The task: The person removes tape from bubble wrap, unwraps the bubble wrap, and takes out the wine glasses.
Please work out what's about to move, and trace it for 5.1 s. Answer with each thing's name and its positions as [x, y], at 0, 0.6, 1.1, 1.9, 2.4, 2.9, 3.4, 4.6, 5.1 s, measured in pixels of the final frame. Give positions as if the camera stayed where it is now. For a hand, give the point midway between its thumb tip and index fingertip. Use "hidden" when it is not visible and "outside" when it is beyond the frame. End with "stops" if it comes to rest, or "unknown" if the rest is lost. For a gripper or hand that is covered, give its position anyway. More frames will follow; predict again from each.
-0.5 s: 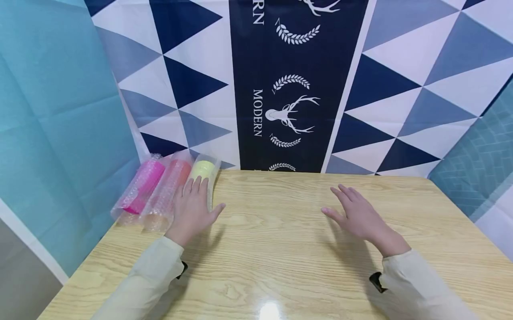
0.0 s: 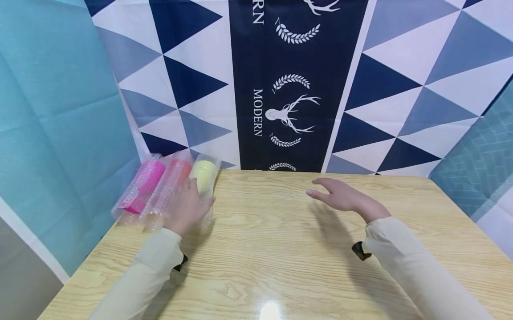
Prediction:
yellow wine glass: [200, 176] [199, 179] [202, 181] [217, 186] [236, 192] [250, 195] [260, 197] [285, 199] [292, 199]
clear bubble wrap sheet: [199, 184] [200, 188] [203, 190] [216, 195] [236, 200] [250, 204] [261, 207] [289, 209] [296, 210]
left hand: [211, 188] [203, 189] [202, 191] [219, 195] [239, 203] [254, 205] [264, 205] [294, 210] [299, 209]
right hand: [318, 186] [299, 182] [280, 185] [269, 182] [268, 182] [272, 181] [278, 181] [299, 185] [305, 186]

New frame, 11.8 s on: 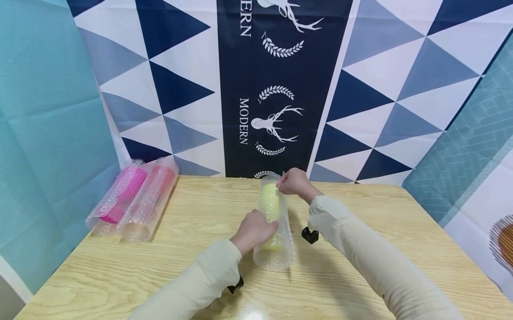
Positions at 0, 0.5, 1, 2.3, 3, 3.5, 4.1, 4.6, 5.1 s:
left hand: [277, 222] [278, 225] [281, 219] [282, 233] stops

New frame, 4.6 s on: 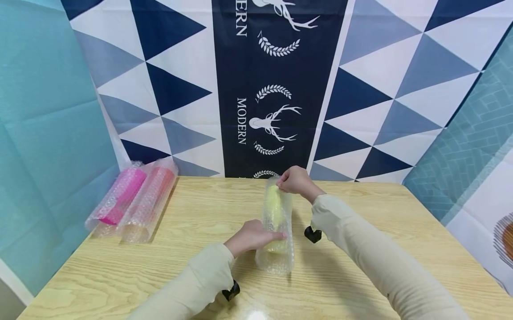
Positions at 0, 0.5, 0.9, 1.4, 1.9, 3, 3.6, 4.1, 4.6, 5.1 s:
clear bubble wrap sheet: [277, 223] [278, 221] [278, 222] [285, 221] [288, 222] [290, 226] stops
left hand: [283, 236] [282, 235] [282, 234] [283, 228] [283, 229] [283, 229] [285, 228] [285, 228] [285, 228] [286, 215]
right hand: [289, 187] [293, 187] [301, 182] [320, 183] [333, 196] [337, 212] [326, 207] [310, 238] [309, 241] [309, 244]

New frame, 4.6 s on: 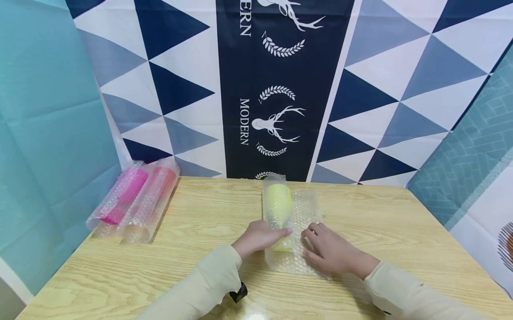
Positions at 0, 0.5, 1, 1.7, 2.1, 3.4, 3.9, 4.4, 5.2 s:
clear bubble wrap sheet: [294, 229] [295, 228] [294, 229] [296, 229] [295, 229] [285, 231] stops
left hand: [287, 231] [288, 218] [301, 221] [294, 224] [286, 226] [250, 245] stops
right hand: [311, 245] [311, 247] [311, 247] [324, 248] stops

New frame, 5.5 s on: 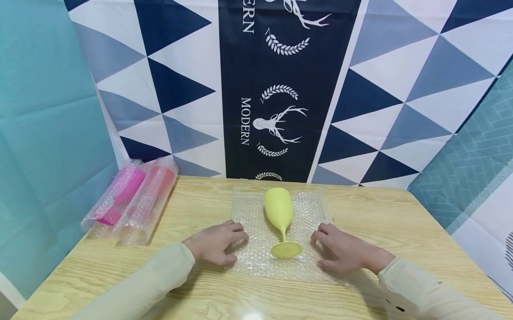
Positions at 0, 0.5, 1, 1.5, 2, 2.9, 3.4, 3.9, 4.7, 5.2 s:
right hand: [323, 254] [323, 250] [318, 236] [303, 210] [297, 198] [288, 192] [279, 194] [283, 195] [287, 193] [290, 190]

